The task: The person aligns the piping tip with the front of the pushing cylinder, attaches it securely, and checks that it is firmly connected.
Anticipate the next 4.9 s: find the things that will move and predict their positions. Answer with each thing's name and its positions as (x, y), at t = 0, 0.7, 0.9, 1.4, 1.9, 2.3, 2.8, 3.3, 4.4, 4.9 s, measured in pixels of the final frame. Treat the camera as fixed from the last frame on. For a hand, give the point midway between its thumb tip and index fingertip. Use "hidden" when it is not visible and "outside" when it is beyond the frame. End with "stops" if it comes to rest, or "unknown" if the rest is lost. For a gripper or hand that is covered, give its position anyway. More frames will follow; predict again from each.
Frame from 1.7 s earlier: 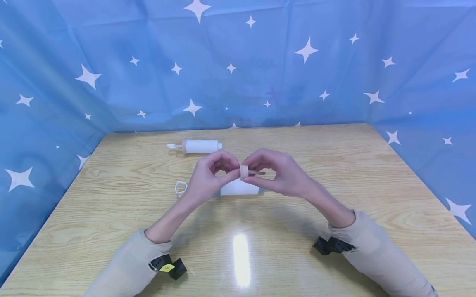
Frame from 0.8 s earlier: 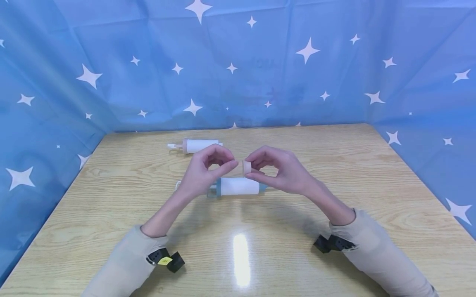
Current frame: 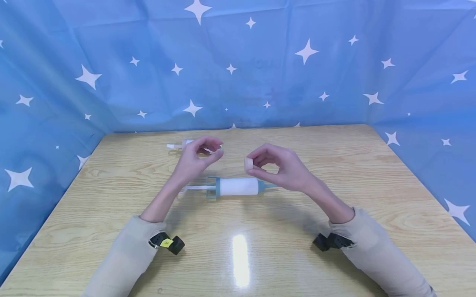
pink piping tip: (251, 164) (253, 163) (253, 163) (253, 164) (253, 163) (253, 163) (256, 160) (258, 158) (265, 167) (264, 167)
white pushing cylinder with pink collar: (199, 145) (199, 145) (199, 145) (201, 149) (200, 154) (200, 155) (200, 154) (209, 152) (228, 167) (227, 167)
left hand: (228, 149) (221, 143) (217, 142) (206, 147) (205, 153) (204, 158) (205, 156) (217, 154) (237, 172) (238, 172)
right hand: (256, 167) (258, 166) (258, 166) (258, 166) (258, 166) (258, 166) (260, 164) (262, 161) (270, 170) (269, 170)

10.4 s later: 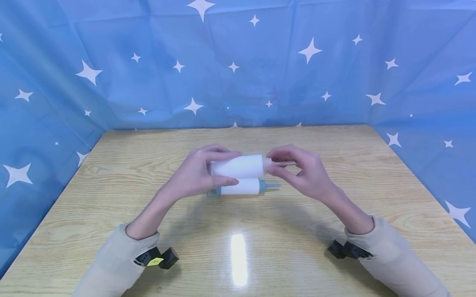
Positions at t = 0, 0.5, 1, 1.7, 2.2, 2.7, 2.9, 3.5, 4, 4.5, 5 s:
pink piping tip: (270, 164) (268, 163) (270, 164) (271, 162) (272, 162) (275, 154) (277, 151) (265, 153) (261, 154) (260, 156) (259, 161)
white pushing cylinder with pink collar: (235, 167) (233, 166) (235, 167) (236, 165) (238, 165) (241, 159) (243, 157) (234, 155) (233, 155) (233, 156) (234, 160)
left hand: (245, 170) (243, 169) (245, 170) (245, 170) (246, 169) (237, 164) (234, 162) (225, 158) (225, 157) (225, 156) (226, 160)
right hand: (275, 165) (272, 166) (273, 167) (273, 165) (274, 164) (278, 157) (279, 155) (280, 156) (276, 156) (277, 158) (277, 161)

